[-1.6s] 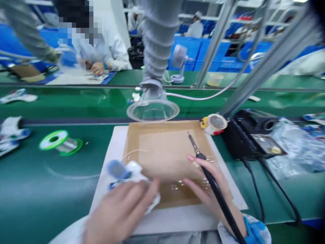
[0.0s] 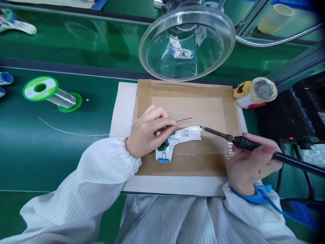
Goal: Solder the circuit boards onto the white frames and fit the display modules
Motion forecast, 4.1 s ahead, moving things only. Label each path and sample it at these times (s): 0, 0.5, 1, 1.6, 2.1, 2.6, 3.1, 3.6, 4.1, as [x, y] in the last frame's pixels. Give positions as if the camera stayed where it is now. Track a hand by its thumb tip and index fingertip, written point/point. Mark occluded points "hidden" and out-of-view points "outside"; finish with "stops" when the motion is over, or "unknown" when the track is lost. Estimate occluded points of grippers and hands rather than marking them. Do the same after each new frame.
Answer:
black soldering iron: [262, 149] [245, 157] [243, 161] [242, 153] [256, 152] [216, 147] [245, 155] [239, 154] [243, 148]
thin silver solder wire: [102, 135] [109, 132] [109, 133] [109, 132] [97, 126] [114, 124] stops
left hand: [174, 125]/[176, 127] [177, 131]/[176, 135] [178, 129]/[177, 133] [179, 128]/[178, 131] [173, 104]/[174, 110] [182, 125]/[183, 131] [179, 132]/[180, 135] stops
right hand: [262, 144]/[241, 136] [231, 146]/[217, 144] [228, 149]/[216, 146] [225, 143]/[217, 138] [239, 146]/[233, 132] [196, 137]/[196, 125] [234, 149]/[221, 140] [227, 146]/[215, 141] [225, 138]/[224, 127]

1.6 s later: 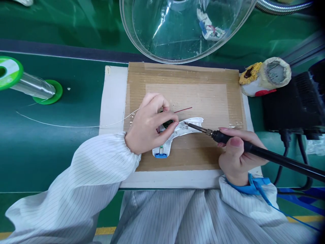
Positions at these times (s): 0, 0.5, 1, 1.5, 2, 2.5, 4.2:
black soldering iron: [250, 148] [267, 148] [218, 140] [254, 151] [247, 149] [251, 142] [256, 144]
white frame with circuit boards: [171, 133] [172, 131] [173, 130] [174, 128] stops
thin silver solder wire: [94, 127] [76, 120] [99, 118] stops
left hand: [177, 120]/[176, 124] [170, 91]/[171, 99] [180, 117]/[181, 123] [177, 124]/[178, 128] [178, 124]/[179, 127] [177, 124]/[179, 127] [176, 122]/[178, 126]
right hand: [230, 137]/[220, 130] [247, 140]/[241, 124] [196, 130]/[196, 116] [241, 144]/[225, 133] [232, 141]/[218, 135] [229, 131]/[229, 118] [227, 132]/[224, 118]

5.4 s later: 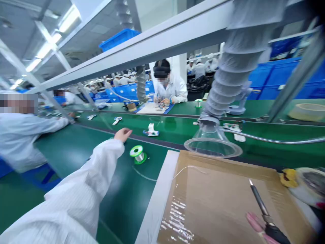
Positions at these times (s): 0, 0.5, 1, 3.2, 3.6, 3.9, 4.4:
black soldering iron: hidden [283, 242] outside hidden outside outside outside
white frame with circuit boards: hidden [121, 132] [209, 207] [210, 209] [209, 209] [209, 208] hidden
left hand: [143, 126]/[140, 125] [127, 132]/[124, 135] [193, 227]/[200, 233] [215, 199]/[215, 203] [216, 199]/[216, 203] [217, 200]/[218, 203] unknown

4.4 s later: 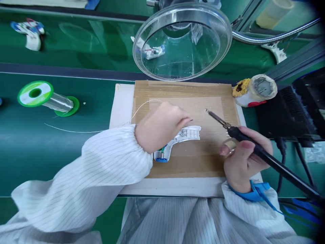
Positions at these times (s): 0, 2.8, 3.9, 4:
black soldering iron: [259, 150] hidden [218, 145] [241, 149]

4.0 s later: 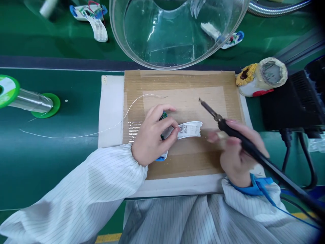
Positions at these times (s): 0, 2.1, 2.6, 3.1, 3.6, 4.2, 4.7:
black soldering iron: [251, 148] hidden [251, 154] [259, 154] [225, 142] [294, 157] hidden
white frame with circuit boards: [172, 136] [173, 137] [173, 137] [173, 136] [173, 136] [181, 144] [195, 182]
left hand: [176, 127]/[178, 132] [176, 129]/[179, 133] [177, 128]/[179, 133] [177, 128]/[179, 133] [177, 129]/[179, 133] [186, 135]/[191, 144] [205, 162]/[211, 182]

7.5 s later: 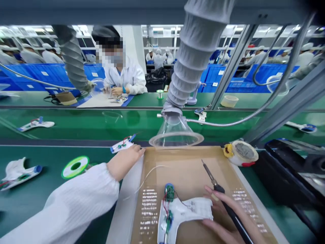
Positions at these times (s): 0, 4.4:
white frame with circuit boards: [179, 212] [186, 214]
white frame with circuit boards: [125, 145] [132, 169]
left hand: [134, 153]/[144, 153] [188, 203]/[191, 211]

